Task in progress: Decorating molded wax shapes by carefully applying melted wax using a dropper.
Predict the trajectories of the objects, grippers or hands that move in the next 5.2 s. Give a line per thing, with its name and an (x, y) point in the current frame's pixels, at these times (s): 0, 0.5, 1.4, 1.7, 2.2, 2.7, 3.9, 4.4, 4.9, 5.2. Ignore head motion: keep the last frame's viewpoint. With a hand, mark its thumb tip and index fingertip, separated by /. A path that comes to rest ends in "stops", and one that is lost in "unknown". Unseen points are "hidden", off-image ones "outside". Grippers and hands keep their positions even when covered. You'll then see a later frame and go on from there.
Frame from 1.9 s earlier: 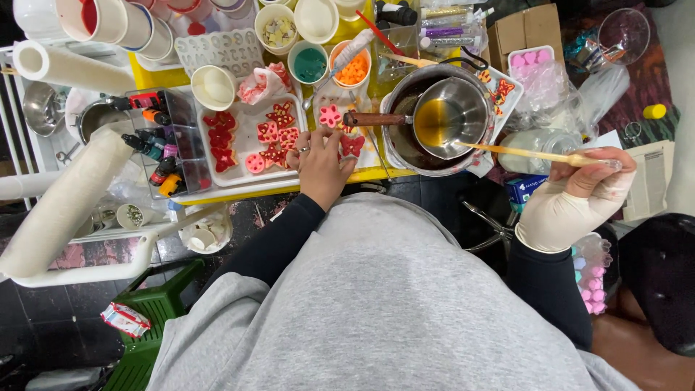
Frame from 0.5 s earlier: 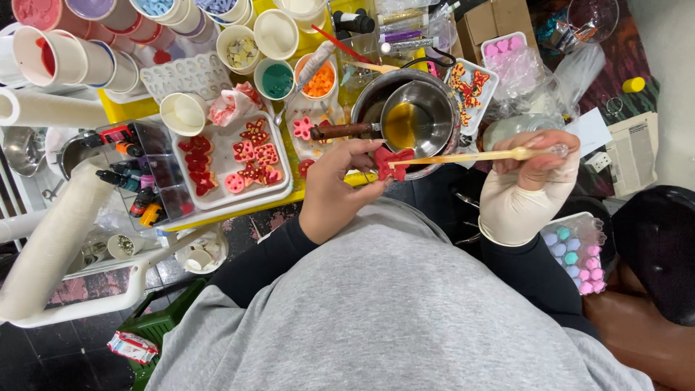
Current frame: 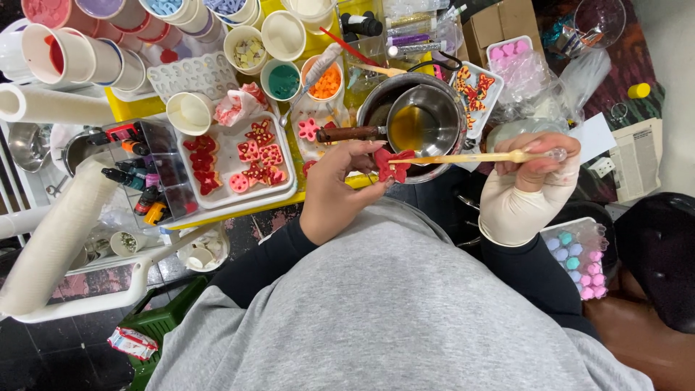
wax-coated plastic dropper: (478, 157) (476, 159) (499, 161) (495, 161) (501, 168) (483, 166) (485, 170) (480, 176) (463, 199) (461, 201)
right hand: (545, 166)/(530, 156) (543, 165)/(526, 157) (568, 176)/(553, 162) (561, 175)/(547, 161) (573, 181)/(558, 168) (548, 181)/(534, 164) (552, 185)/(540, 169) (544, 198)/(535, 173) (505, 245)/(510, 213) (499, 245)/(506, 215)

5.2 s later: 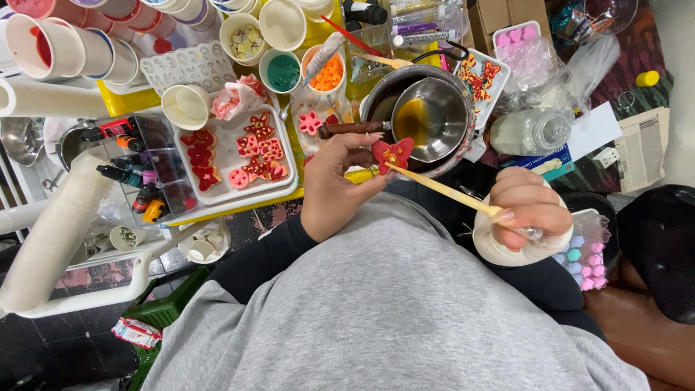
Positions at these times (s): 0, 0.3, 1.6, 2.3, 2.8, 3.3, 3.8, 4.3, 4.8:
red butterfly wax shape: (392, 155) (392, 155) (394, 161) (393, 162) (392, 156) (379, 154) stops
wax-coated plastic dropper: (463, 199) (462, 198) (474, 176) (476, 177) (454, 211) (489, 139) (450, 131) (451, 132) (456, 129)
left hand: (390, 175)/(376, 137) (389, 174)/(376, 136) (389, 177)/(376, 141) (389, 180)/(379, 142) (394, 176)/(374, 143) (381, 171)/(358, 142) stops
right hand: (502, 245)/(510, 214) (501, 245)/(507, 215) (528, 198)/(524, 177) (532, 192)/(529, 179) (473, 257)/(488, 234) (536, 138)/(546, 149) (473, 128)/(477, 134) (465, 134)/(475, 132) (474, 132)/(481, 126)

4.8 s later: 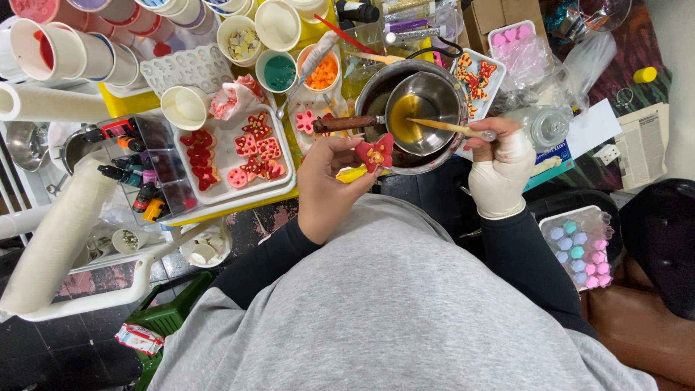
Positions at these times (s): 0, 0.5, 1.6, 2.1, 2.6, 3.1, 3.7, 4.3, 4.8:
red butterfly wax shape: (375, 153) (382, 140) (382, 143) stops
wax-coated plastic dropper: (452, 128) (507, 178) (445, 193) (445, 194) (452, 190) (447, 194) (444, 196) (454, 191) (455, 183)
left hand: (377, 170)/(355, 140) (387, 158)/(364, 130) (389, 162)/(363, 137) (388, 162)/(363, 136) stops
right hand: (470, 130)/(477, 125) (540, 221)/(553, 196) (462, 235)/(479, 216) (461, 236)/(480, 218) (469, 229)/(492, 215) (464, 233)/(484, 216) (457, 234)/(479, 216) (478, 228)/(498, 215) (475, 218)/(497, 200)

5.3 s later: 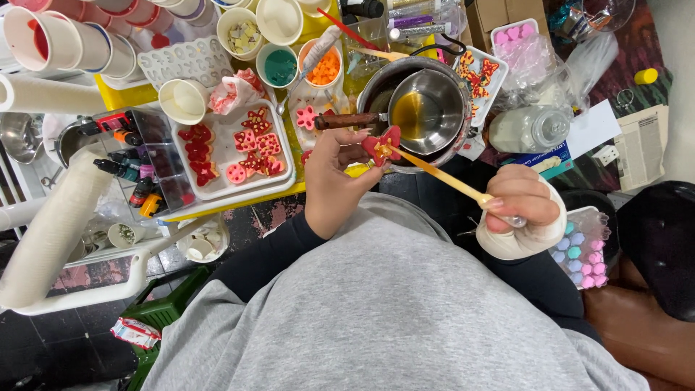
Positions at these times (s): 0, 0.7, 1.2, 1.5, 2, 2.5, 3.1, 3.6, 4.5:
wax-coated plastic dropper: (459, 186) (457, 186) (454, 180) (455, 178) (453, 182) (454, 179) (452, 178) (468, 179) (474, 176)
right hand: (480, 220)/(502, 203) (475, 219)/(496, 204) (476, 216)/(497, 200) (476, 214)/(496, 197) (474, 216)/(493, 198) (474, 212)/(495, 195) (474, 210)/(493, 193) (496, 215)/(512, 199) (501, 212)/(519, 196)

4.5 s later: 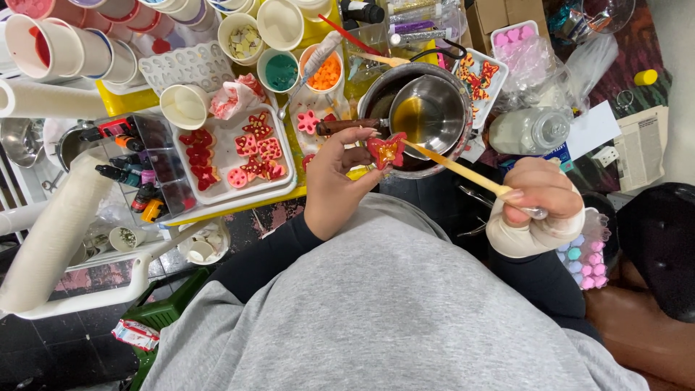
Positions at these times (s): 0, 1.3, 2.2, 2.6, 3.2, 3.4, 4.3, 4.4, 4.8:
wax-coated plastic dropper: (474, 177) (462, 198) (460, 199) (464, 194) (475, 178) (485, 181) (459, 165) (461, 165) (486, 168)
right hand: (501, 213)/(519, 196) (487, 235)/(506, 217) (482, 232)/(504, 219) (488, 229)/(506, 215) (511, 208)/(525, 193) (523, 213)/(535, 197) (510, 187)/(518, 168) (514, 188)/(519, 169) (546, 184)/(549, 173)

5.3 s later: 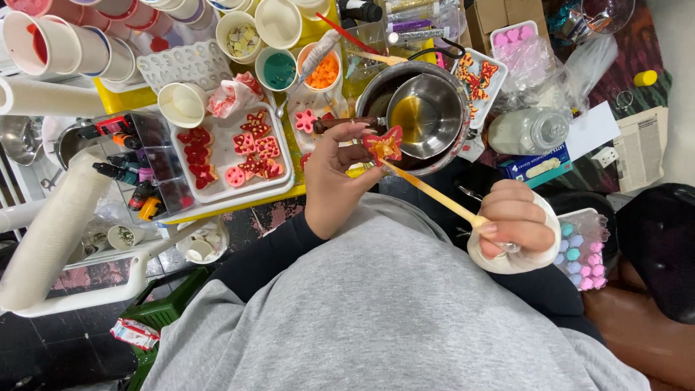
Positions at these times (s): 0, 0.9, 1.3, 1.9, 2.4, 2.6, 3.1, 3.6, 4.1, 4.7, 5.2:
red butterfly wax shape: (383, 146) (382, 145) (380, 144) (368, 158) (341, 178) (339, 183) (336, 186) (334, 185) (271, 186) (222, 159) (219, 153)
wax-coated plastic dropper: (451, 204) (448, 204) (442, 209) (524, 155) (455, 162) (416, 172) (406, 171) (399, 172) (494, 108) (500, 106) (501, 111)
left hand: (384, 168)/(364, 126) (385, 168)/(358, 124) (381, 167)/(356, 124) (369, 170)/(358, 134) (337, 194)/(327, 156) (335, 198)/(324, 160) (333, 201)/(322, 163) (334, 202)/(320, 164) (275, 203)/(256, 172) (236, 170)/(203, 154) (231, 163)/(207, 148)
right hand: (471, 245)/(496, 226) (464, 242)/(489, 225) (461, 246)/(485, 229) (569, 191)/(590, 177) (519, 178)/(514, 161) (478, 180)/(476, 165) (471, 177)/(469, 161) (466, 182)/(466, 165) (572, 130)/(540, 126) (565, 121)/(550, 112) (572, 122)/(550, 124)

